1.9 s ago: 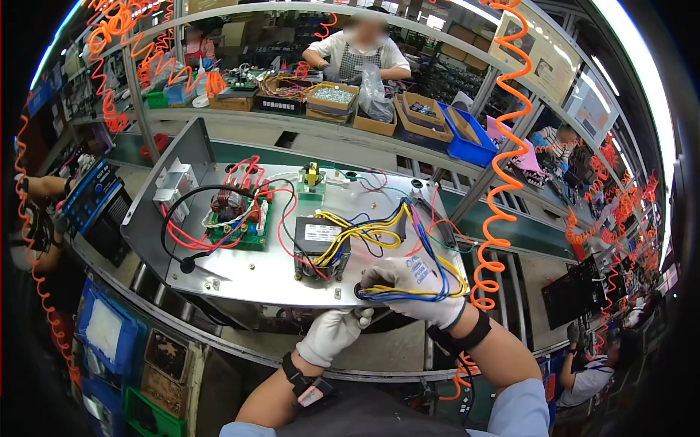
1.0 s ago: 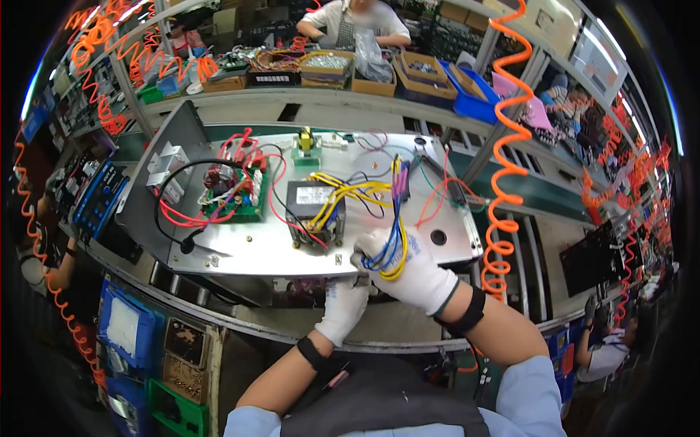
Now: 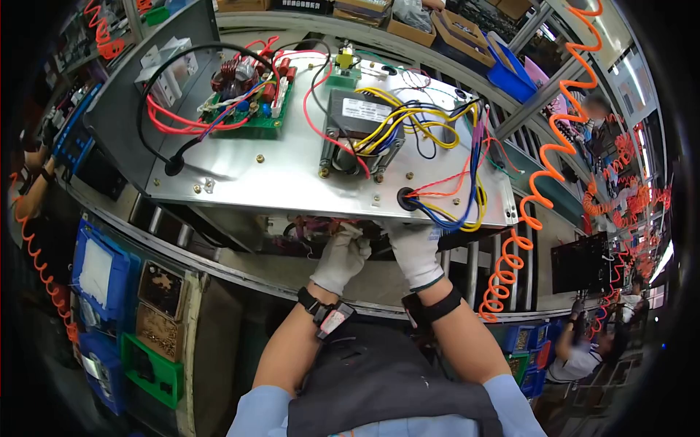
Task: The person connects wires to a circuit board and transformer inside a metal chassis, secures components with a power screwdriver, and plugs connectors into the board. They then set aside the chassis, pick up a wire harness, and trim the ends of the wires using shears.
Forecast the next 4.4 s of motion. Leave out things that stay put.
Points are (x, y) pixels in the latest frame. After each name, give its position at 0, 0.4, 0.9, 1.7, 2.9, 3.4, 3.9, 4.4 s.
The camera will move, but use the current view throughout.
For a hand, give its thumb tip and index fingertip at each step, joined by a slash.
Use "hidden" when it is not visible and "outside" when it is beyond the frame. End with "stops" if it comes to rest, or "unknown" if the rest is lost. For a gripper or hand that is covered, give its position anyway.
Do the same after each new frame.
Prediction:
blue and yellow transformer wire bundle: (470, 180) (469, 176) (456, 159) (409, 183) (371, 182) (373, 179) (394, 184) (411, 183)
left hand: (351, 230)/(350, 228) (362, 239)/(365, 236) (370, 244)/(374, 234) (336, 263)/(339, 260) (326, 270)/(322, 260) (343, 249)/(341, 239) (352, 246)/(350, 232) (342, 247)/(345, 239)
right hand: (381, 219)/(388, 204) (387, 222)/(389, 203) (390, 223)/(391, 208) (383, 283)/(389, 266) (365, 269)/(371, 258) (370, 246)/(366, 251) (371, 243)/(367, 253) (375, 239)/(372, 253)

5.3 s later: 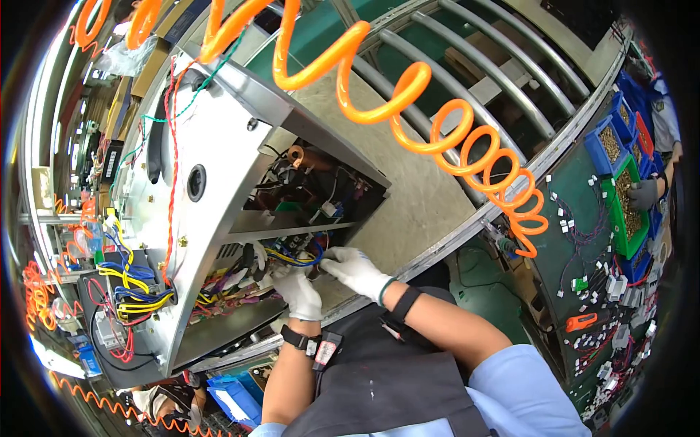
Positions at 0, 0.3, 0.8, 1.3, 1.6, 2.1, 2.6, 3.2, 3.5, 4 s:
metal chassis with transformer and circuit boards: (180, 246) (180, 246) (180, 246) (180, 246) (166, 253) (65, 323) (51, 260) (76, 235) (73, 238) (202, 197)
blue and yellow transformer wire bundle: (153, 298) (157, 299) (113, 296) stops
multicolored wire harness with white connectors: (99, 154) (99, 154) (99, 154) (99, 154) (99, 154) (99, 154) (99, 158) (71, 157) (41, 159) hidden
left hand: (303, 259)/(294, 251) (305, 258)/(304, 254) (306, 268)/(301, 255) (117, 424)/(113, 400) (119, 381)/(113, 365) (87, 331)/(92, 308) (101, 168)/(104, 163) (62, 150)/(66, 150) (43, 168)/(49, 163) (36, 181)/(40, 159)
right hand: (324, 262)/(325, 259) (393, 222)/(391, 210) (355, 196)/(362, 138) (354, 167)/(353, 143) (351, 172)/(361, 154) (82, 373)/(64, 340) (94, 344)/(71, 305) (95, 324)/(95, 313) (90, 328)/(80, 297) (95, 347)/(82, 322)

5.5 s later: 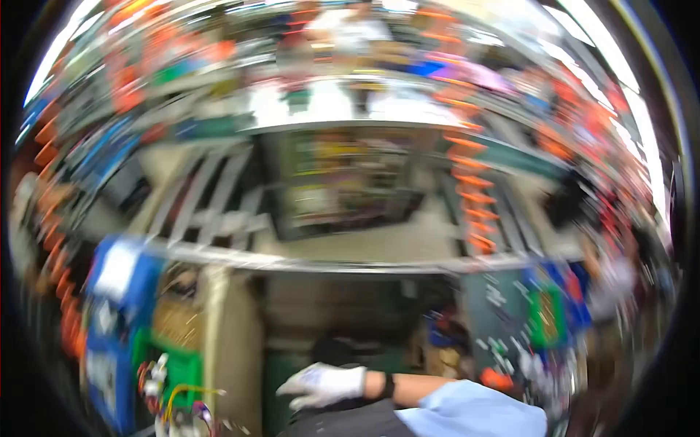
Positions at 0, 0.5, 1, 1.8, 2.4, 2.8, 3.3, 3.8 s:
multicolored wire harness with white connectors: (175, 404) hidden hidden (312, 404) (227, 299) (184, 210) (161, 187) (123, 173)
black curved plastic handle: (390, 54) (390, 54) (390, 54) (390, 54) (390, 54) (388, 72) outside (156, 20)

